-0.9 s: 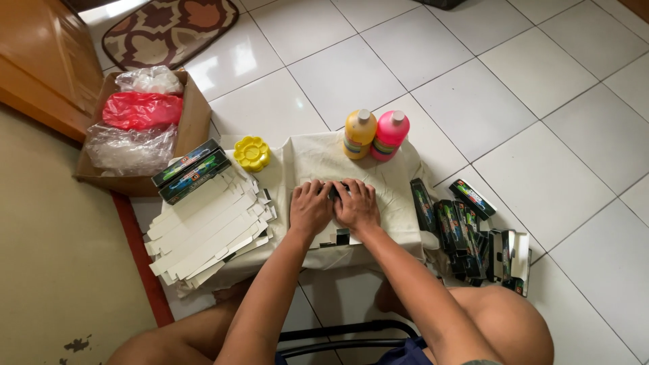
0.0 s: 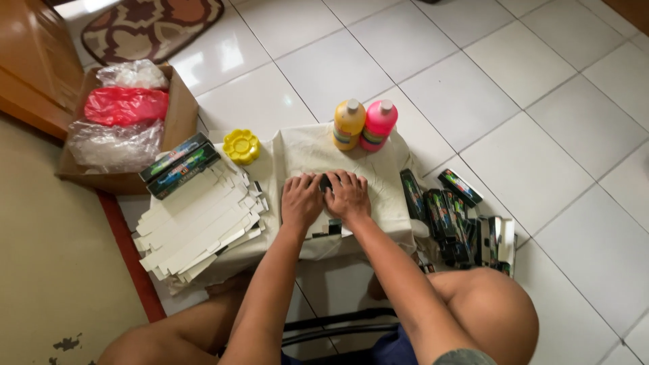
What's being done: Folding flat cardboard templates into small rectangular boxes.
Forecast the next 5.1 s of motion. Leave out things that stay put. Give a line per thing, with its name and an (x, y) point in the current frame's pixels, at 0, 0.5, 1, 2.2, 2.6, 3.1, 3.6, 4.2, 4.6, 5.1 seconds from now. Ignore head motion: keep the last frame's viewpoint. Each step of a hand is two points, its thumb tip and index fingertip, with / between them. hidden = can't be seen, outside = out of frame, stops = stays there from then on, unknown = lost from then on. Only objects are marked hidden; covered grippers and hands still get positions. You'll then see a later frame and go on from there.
black and white cardboard box template: (324, 207) (325, 207) (326, 208) (326, 209) (325, 206) (326, 207) (324, 208) (317, 218) (312, 224) (316, 235)
left hand: (318, 191)/(321, 178) (319, 194)/(322, 179) (309, 186)/(303, 163) (315, 196)/(313, 183) (319, 199)/(314, 177) (321, 198)/(315, 177) (319, 199)/(316, 179) (325, 206)/(338, 195) (337, 235)/(342, 222) (344, 249)/(347, 235)
right hand: (327, 190)/(327, 174) (327, 192)/(326, 176) (327, 192)/(327, 177) (329, 190)/(328, 176) (329, 189)/(328, 176) (329, 190)/(326, 175) (329, 192)/(326, 176) (342, 213)/(344, 207) (342, 225)/(347, 224) (342, 211)/(345, 203)

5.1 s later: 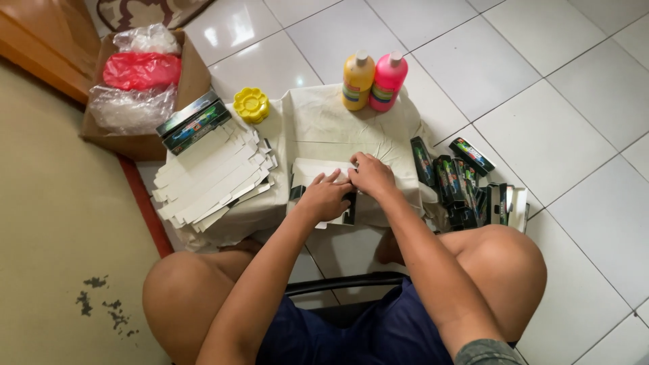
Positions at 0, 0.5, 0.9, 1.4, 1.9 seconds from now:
left hand: (350, 203)/(353, 191) (345, 205)/(351, 188) (335, 185)/(339, 177) (310, 173)/(305, 160) (308, 173)/(306, 163)
right hand: (349, 168)/(352, 161) (352, 184)/(351, 169) (355, 172)/(352, 163) (347, 165)/(345, 152) (349, 166)/(347, 162)

